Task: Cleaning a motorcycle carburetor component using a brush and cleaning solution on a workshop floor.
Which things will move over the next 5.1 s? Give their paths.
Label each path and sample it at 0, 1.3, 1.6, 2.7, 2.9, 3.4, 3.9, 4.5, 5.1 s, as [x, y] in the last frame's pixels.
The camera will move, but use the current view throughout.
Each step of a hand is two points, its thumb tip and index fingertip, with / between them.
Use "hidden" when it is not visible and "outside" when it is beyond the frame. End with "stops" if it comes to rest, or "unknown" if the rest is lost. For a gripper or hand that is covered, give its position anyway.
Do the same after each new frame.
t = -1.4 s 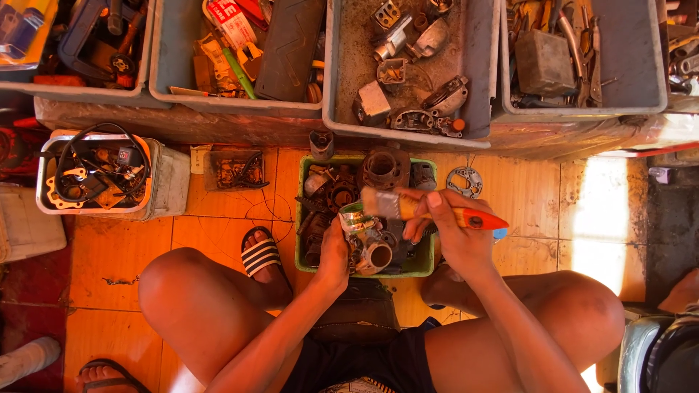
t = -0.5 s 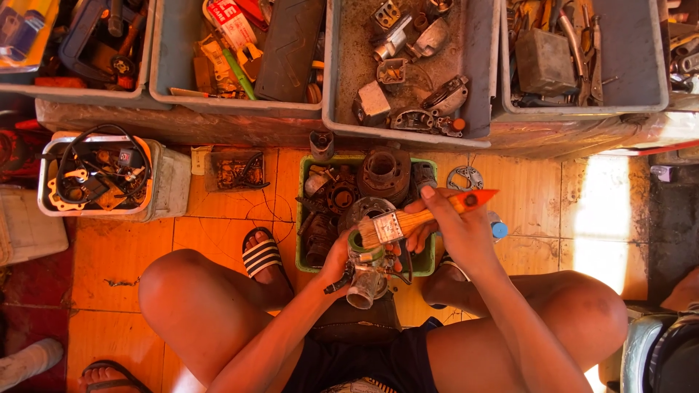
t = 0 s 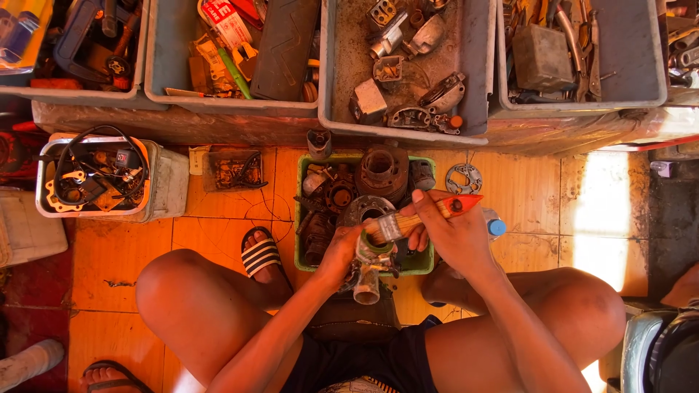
metal carburetor with green collar: [370, 263] [359, 242] [366, 228] [351, 209] [346, 206] [348, 204] [361, 215] stops
paintbrush with red-tipped handle: [419, 216] [385, 221] [400, 211] [397, 219] [394, 215] [391, 212] [393, 214] [401, 207] [402, 209]
left hand: [377, 211]/[366, 238] [348, 203]/[377, 212] [346, 202]/[360, 195] [341, 201]/[354, 195] [345, 204]/[348, 195] [334, 193]/[344, 199] [336, 193]/[363, 196] [377, 216]/[371, 209] [383, 219]/[364, 197]
right hand: [416, 191]/[405, 213] [367, 220]/[368, 207] [386, 210]/[390, 214] [408, 201]/[383, 207] [400, 201]/[377, 208] [398, 198]/[377, 202] [391, 201]/[373, 208] [401, 193]/[381, 200] [399, 193]/[381, 208]

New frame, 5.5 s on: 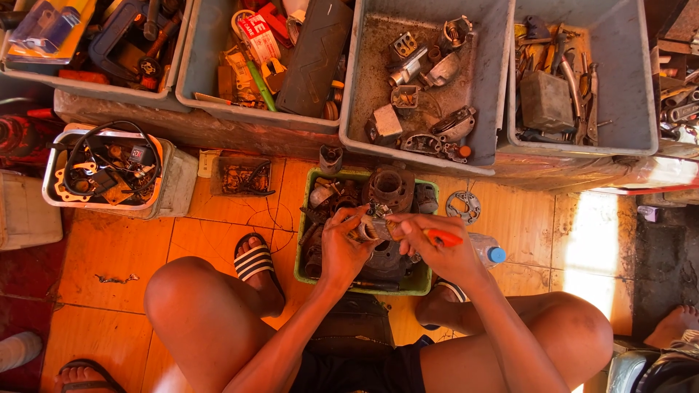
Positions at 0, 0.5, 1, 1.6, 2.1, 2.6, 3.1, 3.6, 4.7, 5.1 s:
paintbrush with red-tipped handle: [415, 231] [408, 229] [413, 234] [420, 238] [418, 229] [422, 239] [417, 238] [419, 239] [397, 271] [427, 243]
left hand: [385, 235]/[370, 204] [388, 238]/[376, 217] [385, 229]/[367, 205] [376, 224]/[367, 201] [359, 230]/[372, 204] [377, 236]/[387, 217] [361, 234]/[378, 209] [364, 236]/[377, 206] [372, 241]/[368, 208] [370, 229]/[361, 203]
right hand: [405, 221]/[394, 236] [412, 214]/[391, 224] [411, 219]/[396, 222] [433, 217]/[408, 233] [433, 212]/[413, 225] [416, 218]/[410, 243] [424, 214]/[406, 239] [440, 219]/[419, 233] [386, 264]/[387, 255] [437, 244]/[418, 241]

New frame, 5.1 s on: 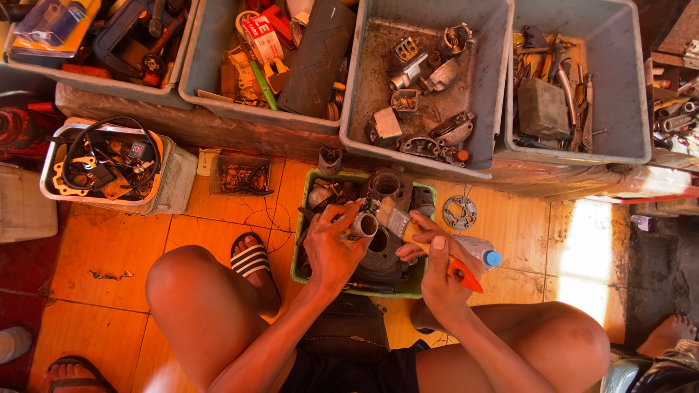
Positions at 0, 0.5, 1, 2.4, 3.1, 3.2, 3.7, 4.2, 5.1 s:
metal carburetor with green collar: [366, 223] [364, 220] [370, 222] [367, 242] [369, 245] [370, 245] [372, 245] [372, 241] [374, 240]
paintbrush with red-tipped handle: [426, 242] [400, 252] [417, 265] [417, 243] [412, 238] [411, 237] [412, 233] [421, 227] [426, 232]
left hand: [369, 229]/[361, 202] [365, 234]/[363, 199] [371, 226]/[365, 200] [383, 238]/[369, 216] [387, 244]/[378, 229] [387, 245]/[374, 228] [391, 247]/[371, 219] [387, 243]/[370, 215] [359, 219]/[367, 218]
right hand: [436, 242]/[418, 240] [394, 250]/[394, 239] [422, 265]/[400, 266] [420, 233]/[403, 243] [410, 228]/[392, 230] [407, 223]/[394, 230] [410, 215]/[395, 221] [424, 210]/[405, 215] [423, 215]/[408, 225]

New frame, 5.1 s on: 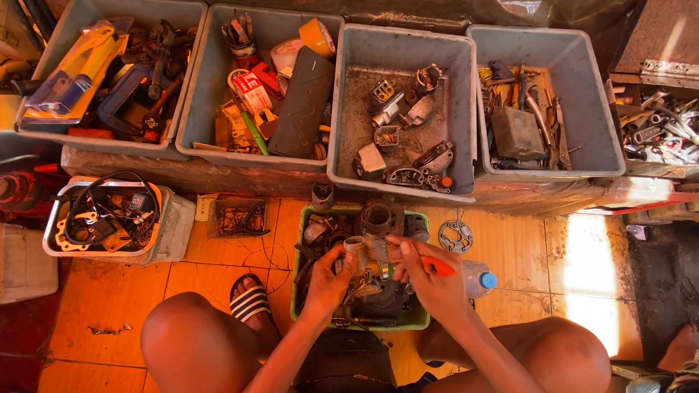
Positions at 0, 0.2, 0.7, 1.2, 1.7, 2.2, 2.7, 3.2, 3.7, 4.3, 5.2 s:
metal carburetor with green collar: [365, 271] [362, 269] [357, 263] [353, 257] [348, 259] [349, 258] [347, 260] [346, 262] [352, 259] stops
paintbrush with red-tipped handle: [406, 258] [406, 257] [407, 257] [404, 267] [414, 277] [404, 287] [403, 294] [405, 269] [411, 253] [397, 263] [412, 266]
left hand: [348, 252]/[357, 250] [364, 263]/[359, 261] [358, 252]/[353, 242] [350, 247]/[342, 246] [328, 240]/[339, 234] [340, 246]/[339, 245] [337, 248]/[336, 247] [342, 236]/[346, 242] [346, 234]/[325, 249] [346, 246]/[343, 242] [338, 233]/[342, 253]
right hand: [401, 242]/[389, 252] [403, 248]/[387, 254] [400, 253]/[390, 235] [401, 264]/[393, 270] [401, 293]/[405, 289] [395, 303]/[393, 294] [395, 311]/[386, 302] [401, 270]/[390, 278] [407, 241]/[392, 248] [388, 249]/[380, 261] [409, 264]/[399, 254]

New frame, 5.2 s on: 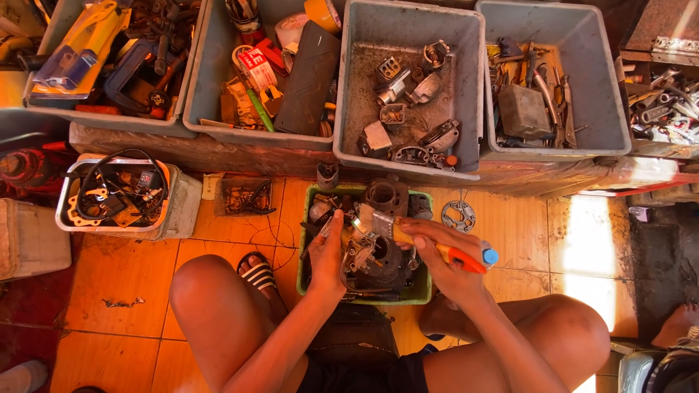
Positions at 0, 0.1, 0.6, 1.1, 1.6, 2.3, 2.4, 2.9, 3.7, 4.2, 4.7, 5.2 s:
metal carburetor with green collar: [358, 240] [360, 241] [369, 240] [350, 234] stops
paintbrush with red-tipped handle: [419, 239] [416, 250] [426, 248] [403, 259] [396, 256] [391, 255] [397, 249] [393, 251] [416, 240] [404, 248] stops
left hand: [346, 209]/[349, 230] [348, 211]/[340, 223] [358, 209]/[365, 209] [333, 208]/[356, 213] [314, 214]/[319, 229] [318, 207]/[314, 225] [323, 207]/[315, 222] [324, 211]/[316, 230] [319, 209]/[327, 218] [320, 215]/[332, 218] [320, 217]/[338, 217] [324, 214]/[327, 218]
right hand: [416, 238]/[407, 227] [407, 251]/[398, 241] [423, 248]/[413, 242] [400, 251]/[387, 250] [388, 247]/[377, 251] [384, 245]/[375, 251] [392, 238]/[383, 241] [390, 239]/[379, 242] [419, 228]/[402, 228] [401, 233]/[389, 235] stops

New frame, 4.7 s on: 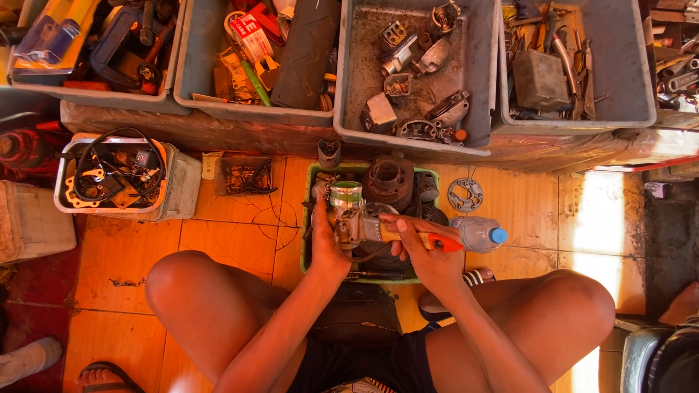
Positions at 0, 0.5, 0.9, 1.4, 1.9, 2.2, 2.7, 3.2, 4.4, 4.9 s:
paintbrush with red-tipped handle: [402, 235] [405, 232] [407, 229] [433, 216] [417, 229] [415, 228] [412, 228] [408, 232] [408, 244] [405, 257]
left hand: [318, 196]/[338, 195] [322, 193]/[327, 196] [320, 189]/[328, 196] [314, 198]/[327, 190] [318, 197]/[343, 195] [331, 210]/[341, 198] [315, 197]/[343, 201] [356, 228]/[345, 205] [332, 207]/[338, 196] [336, 210]/[347, 202]
right hand: [396, 219]/[383, 220] [399, 216]/[385, 220] [403, 215]/[389, 216] [432, 201]/[418, 203] [421, 213]/[403, 217] [421, 211]/[402, 220] [413, 214]/[397, 222] [404, 217]/[391, 226] [402, 232]/[388, 238] [389, 246]/[383, 251]

